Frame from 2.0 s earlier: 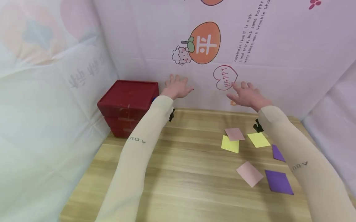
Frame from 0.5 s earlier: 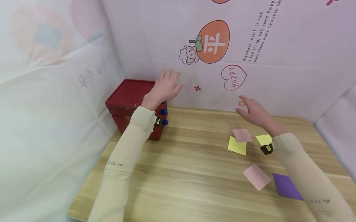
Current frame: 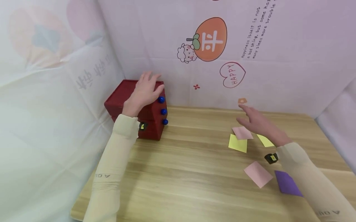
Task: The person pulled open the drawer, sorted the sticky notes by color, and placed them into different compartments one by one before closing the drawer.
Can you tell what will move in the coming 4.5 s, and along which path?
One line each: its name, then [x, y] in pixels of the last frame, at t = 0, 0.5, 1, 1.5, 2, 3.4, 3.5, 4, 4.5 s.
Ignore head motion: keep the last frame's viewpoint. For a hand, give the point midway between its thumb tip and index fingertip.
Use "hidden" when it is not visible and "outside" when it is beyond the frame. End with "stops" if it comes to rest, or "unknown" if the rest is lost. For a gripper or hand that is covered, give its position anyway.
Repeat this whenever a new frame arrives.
left hand: [165, 82] [143, 81] [125, 86] [119, 88] [119, 92] [116, 98] stops
right hand: [242, 112] [246, 121] [239, 119] [226, 115] [208, 108] [178, 99] [177, 99] [171, 97] [166, 98]

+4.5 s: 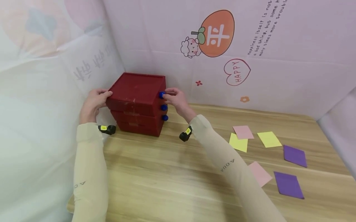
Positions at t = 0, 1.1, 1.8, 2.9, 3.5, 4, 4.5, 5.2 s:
red drawer with blue knob: [159, 97] [162, 97] [168, 98] [175, 101] stops
right hand: [167, 93] [172, 94] [183, 96] [199, 99] [201, 100] [211, 100] [229, 101] [247, 118]

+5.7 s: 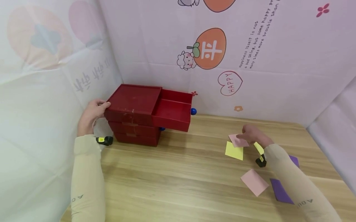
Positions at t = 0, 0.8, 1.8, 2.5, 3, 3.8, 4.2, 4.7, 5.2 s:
pink sticky note: [239, 141] [238, 141] [236, 140] [237, 138] [233, 131] [219, 110] [214, 102] [207, 93] [199, 88]
right hand: [244, 137] [244, 140] [246, 138] [243, 131] [237, 124] [226, 101] [221, 93] [214, 85] [206, 80]

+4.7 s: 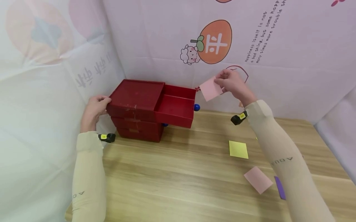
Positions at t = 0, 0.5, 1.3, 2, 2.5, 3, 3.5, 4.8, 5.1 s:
pink sticky note: [211, 89] [203, 83] [187, 91] [180, 97] [177, 99] [178, 104] stops
right hand: [219, 80] [210, 75] [195, 81] [186, 89] [185, 88] [188, 85] [195, 89] [233, 126] [237, 136]

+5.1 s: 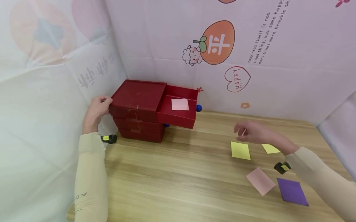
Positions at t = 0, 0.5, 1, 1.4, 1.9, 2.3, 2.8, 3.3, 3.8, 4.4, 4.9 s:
pink sticky note: [261, 181] [261, 181] [261, 181] [261, 181] [257, 181] [256, 180] [256, 180] [254, 180] [255, 175] [250, 155] [242, 125]
right hand: [240, 137] [245, 154] [250, 170] [254, 171] [256, 172] [254, 173] [254, 172] [254, 170] [253, 164] [253, 145] [248, 116]

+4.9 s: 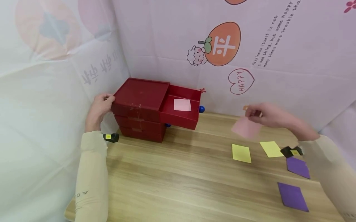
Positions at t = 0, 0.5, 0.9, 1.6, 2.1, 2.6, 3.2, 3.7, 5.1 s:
pink sticky note: [246, 128] [232, 110] [225, 103] [206, 98] [193, 97] [185, 107] [185, 113] stops
right hand: [251, 119] [238, 102] [232, 94] [212, 88] [198, 89] [189, 99] [186, 108] [185, 108] [207, 104]

